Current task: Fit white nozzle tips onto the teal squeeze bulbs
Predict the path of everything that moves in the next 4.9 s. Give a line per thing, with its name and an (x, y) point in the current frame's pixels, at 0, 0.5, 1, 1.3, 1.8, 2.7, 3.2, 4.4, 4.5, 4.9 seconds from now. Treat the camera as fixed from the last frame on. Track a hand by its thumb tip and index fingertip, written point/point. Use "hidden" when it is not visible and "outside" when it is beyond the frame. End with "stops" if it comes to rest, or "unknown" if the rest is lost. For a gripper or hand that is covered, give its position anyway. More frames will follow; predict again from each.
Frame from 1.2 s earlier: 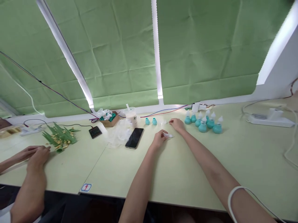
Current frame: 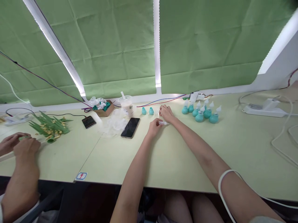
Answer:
white nozzle tip: (163, 123) (170, 127) (175, 129) (175, 129) (176, 126) (178, 124) (181, 122) (182, 123) stops
left hand: (164, 124)/(163, 122) (171, 128)/(170, 126) (175, 132)/(175, 131) (176, 131)/(175, 130) (178, 127)/(175, 126) (179, 123)/(176, 125) (180, 124)/(176, 124) (177, 124)/(179, 122) stops
right hand: (160, 113)/(160, 115) (175, 125)/(174, 127) (178, 128)/(176, 128) (178, 127)/(175, 126) (180, 123)/(176, 123) (179, 125)/(176, 122) (180, 124)/(176, 118) (182, 126)/(179, 122) stops

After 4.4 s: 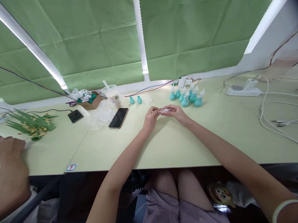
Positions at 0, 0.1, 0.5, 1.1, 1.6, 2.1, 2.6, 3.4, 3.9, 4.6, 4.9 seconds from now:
white nozzle tip: (165, 110) (165, 111) (164, 112) (164, 112) (164, 112) (169, 108) (167, 112) (166, 117) (167, 115) (161, 104) (171, 98)
teal squeeze bulb: (139, 100) (139, 100) (139, 100) (139, 99) (138, 95) (153, 112) (156, 114) (159, 118) (159, 116) (162, 113) (170, 107)
left hand: (160, 111)/(163, 109) (160, 112)/(163, 109) (160, 113)/(163, 111) (138, 99)/(134, 93) (139, 95)/(136, 93) (158, 113)/(156, 109) (160, 115)/(159, 112) (163, 120)/(163, 116) (165, 117)/(162, 111) (159, 110)/(156, 107) (148, 105)/(144, 104)
right hand: (164, 113)/(163, 109) (164, 113)/(162, 109) (164, 113)/(162, 110) (163, 112)/(163, 111) (164, 112)/(162, 110) (166, 110)/(164, 106) (165, 113)/(163, 110) (165, 119)/(163, 115) (165, 115)/(163, 111) (161, 115)/(158, 109) (167, 107)/(168, 107)

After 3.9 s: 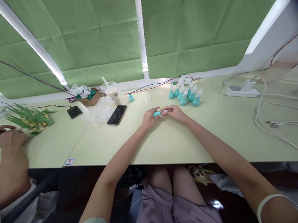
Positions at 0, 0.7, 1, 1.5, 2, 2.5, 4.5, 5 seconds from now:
white nozzle tip: (164, 113) (159, 101) (169, 96) (169, 96) (171, 89) (173, 90) stops
teal squeeze bulb: (157, 114) (159, 111) (168, 105) (168, 104) (169, 97) (172, 97) stops
left hand: (162, 115)/(160, 109) (156, 107)/(154, 105) (146, 103)/(142, 101) (141, 103)/(139, 102) (141, 105)/(141, 104) (140, 106)/(142, 105) (142, 106)/(144, 107) (143, 107)/(145, 108)
right hand: (162, 113)/(160, 109) (158, 112)/(156, 107) (165, 105)/(166, 105) (165, 103)/(166, 103) (168, 99)/(170, 96) (171, 99)/(173, 96) unknown

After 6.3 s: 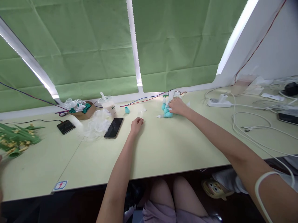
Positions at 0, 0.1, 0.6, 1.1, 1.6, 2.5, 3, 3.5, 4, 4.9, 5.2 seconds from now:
teal squeeze bulb with white nozzle: (168, 115) (168, 115) (168, 115) (168, 115) (168, 115) (172, 113) (174, 112) (177, 112) (175, 112) stops
right hand: (170, 109)/(171, 108) (171, 109)/(171, 107) (177, 105)/(178, 102) (185, 99)/(186, 100) (186, 99)/(186, 99) (160, 116)/(160, 117) (178, 104)/(175, 106) (178, 103)/(176, 104) (177, 103)/(175, 103) (146, 110)/(145, 110) (144, 117)/(144, 116)

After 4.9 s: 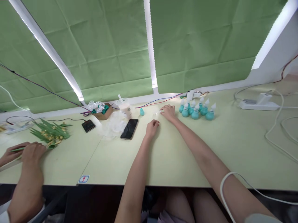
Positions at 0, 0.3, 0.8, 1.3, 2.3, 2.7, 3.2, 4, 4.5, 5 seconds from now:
white nozzle tip: (157, 114) (158, 119) (158, 122) (155, 120) (167, 126) (168, 127) stops
small white plastic collar: hidden hidden hidden (162, 111) (172, 127) stops
left hand: (157, 123)/(159, 123) (160, 123)/(158, 118) (161, 122)/(160, 120) (157, 121)/(157, 116) (170, 128)/(170, 126) (172, 128)/(172, 127) (171, 127)/(172, 125) (171, 126)/(172, 124) stops
right hand: (161, 112)/(161, 111) (161, 119)/(160, 117) (161, 123)/(161, 122) (163, 112)/(162, 110) (171, 126)/(171, 126) (171, 126)/(171, 127) (172, 126)/(172, 125) stops

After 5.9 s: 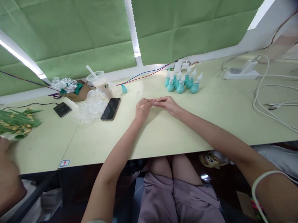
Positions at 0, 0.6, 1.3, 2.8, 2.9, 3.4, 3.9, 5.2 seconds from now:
white nozzle tip: (150, 103) (149, 104) (139, 101) (134, 99) (132, 98) (155, 102) stops
small white plastic collar: (154, 102) (155, 101) (168, 96) (168, 98) (168, 98) hidden hidden hidden
left hand: (153, 102)/(156, 102) (152, 101)/(155, 99) (141, 101)/(142, 98) (133, 101)/(133, 97) (134, 100)/(130, 94) (156, 103)/(157, 99) (159, 104)/(161, 104) (158, 102)/(158, 105)
right hand: (154, 103)/(154, 101) (156, 98)/(151, 99) (168, 97)/(167, 90) unknown

